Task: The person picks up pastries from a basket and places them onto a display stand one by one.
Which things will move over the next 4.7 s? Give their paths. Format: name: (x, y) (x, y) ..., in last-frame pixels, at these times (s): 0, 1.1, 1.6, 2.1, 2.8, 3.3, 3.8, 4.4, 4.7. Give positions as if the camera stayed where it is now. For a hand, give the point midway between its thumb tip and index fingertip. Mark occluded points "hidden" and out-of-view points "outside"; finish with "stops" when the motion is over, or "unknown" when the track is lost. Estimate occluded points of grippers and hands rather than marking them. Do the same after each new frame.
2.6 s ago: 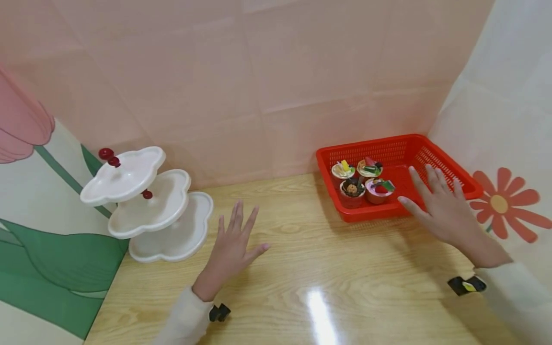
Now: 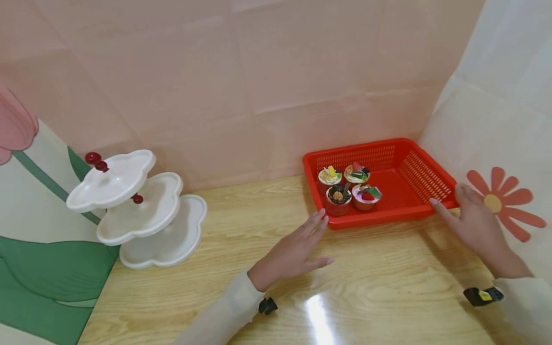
left hand: (340, 239) (340, 242) (341, 230) (334, 201) stops
right hand: (456, 194) (455, 197) (458, 193) (451, 177) (450, 179) stops

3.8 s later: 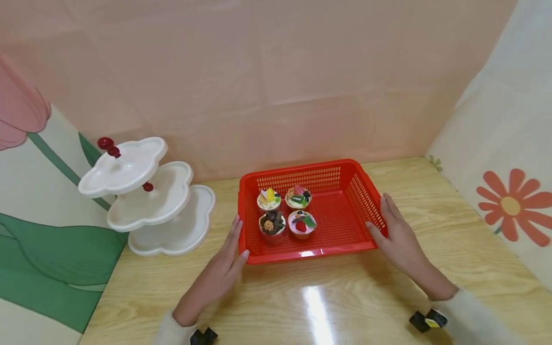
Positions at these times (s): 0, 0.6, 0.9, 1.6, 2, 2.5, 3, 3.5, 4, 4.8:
left hand: (255, 236) (255, 235) (255, 236) (260, 204) (271, 191) (275, 195) (278, 204) stops

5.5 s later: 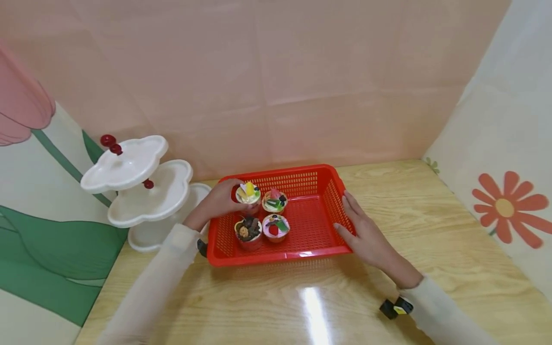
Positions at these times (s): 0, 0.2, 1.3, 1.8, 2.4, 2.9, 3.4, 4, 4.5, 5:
cupcake with yellow fruit topping: (248, 196) (247, 192) (235, 188) (222, 185) (196, 185) (176, 185) (137, 179) (95, 167) (76, 167) (76, 163)
left hand: (258, 197) (256, 192) (244, 184) (231, 181) (205, 181) (183, 182) (143, 175) (98, 162) (82, 163) (84, 158)

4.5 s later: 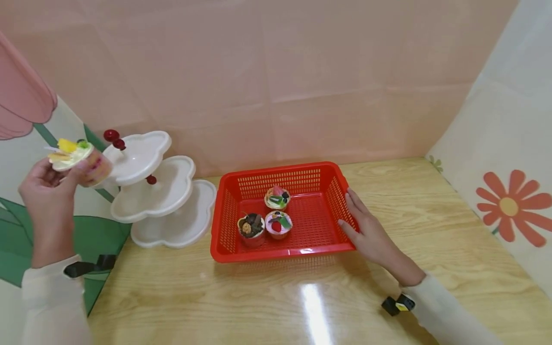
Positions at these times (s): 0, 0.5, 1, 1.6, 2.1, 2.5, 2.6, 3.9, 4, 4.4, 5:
cupcake with yellow fruit topping: (79, 162) (79, 158) (87, 158) (95, 158) stops
left hand: (85, 158) (86, 154) (93, 152) (104, 153) (102, 153) (92, 154) (88, 156) (140, 185) (159, 188) (213, 204) (250, 216)

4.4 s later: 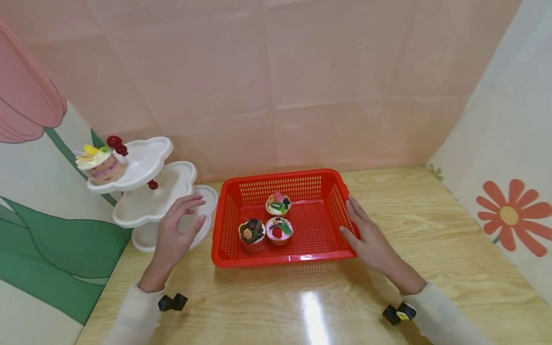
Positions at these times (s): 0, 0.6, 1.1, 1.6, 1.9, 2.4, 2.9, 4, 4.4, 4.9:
cupcake with chocolate and cookie topping: (252, 235) (252, 235) (252, 235) (252, 235) (252, 235) (252, 235) (252, 234) (252, 230) (253, 227) (255, 224)
left hand: (214, 209) (251, 221) (260, 224) (263, 227) (262, 230) (262, 233) (262, 234) (263, 231) (263, 228) (265, 224)

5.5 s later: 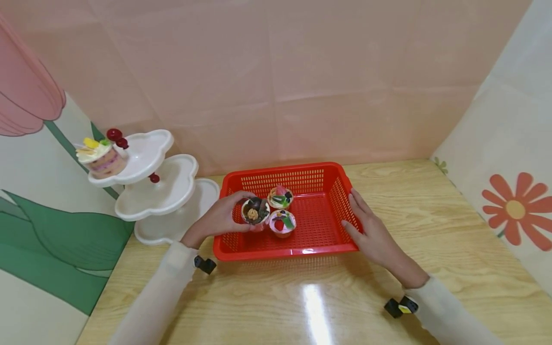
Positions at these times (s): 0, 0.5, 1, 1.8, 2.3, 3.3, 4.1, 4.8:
cupcake with chocolate and cookie topping: (255, 214) (255, 211) (250, 205) (217, 192) (194, 184) (144, 160) (126, 149) (127, 147)
left hand: (265, 214) (265, 212) (260, 204) (228, 192) (202, 184) (152, 156) (134, 146) (135, 141)

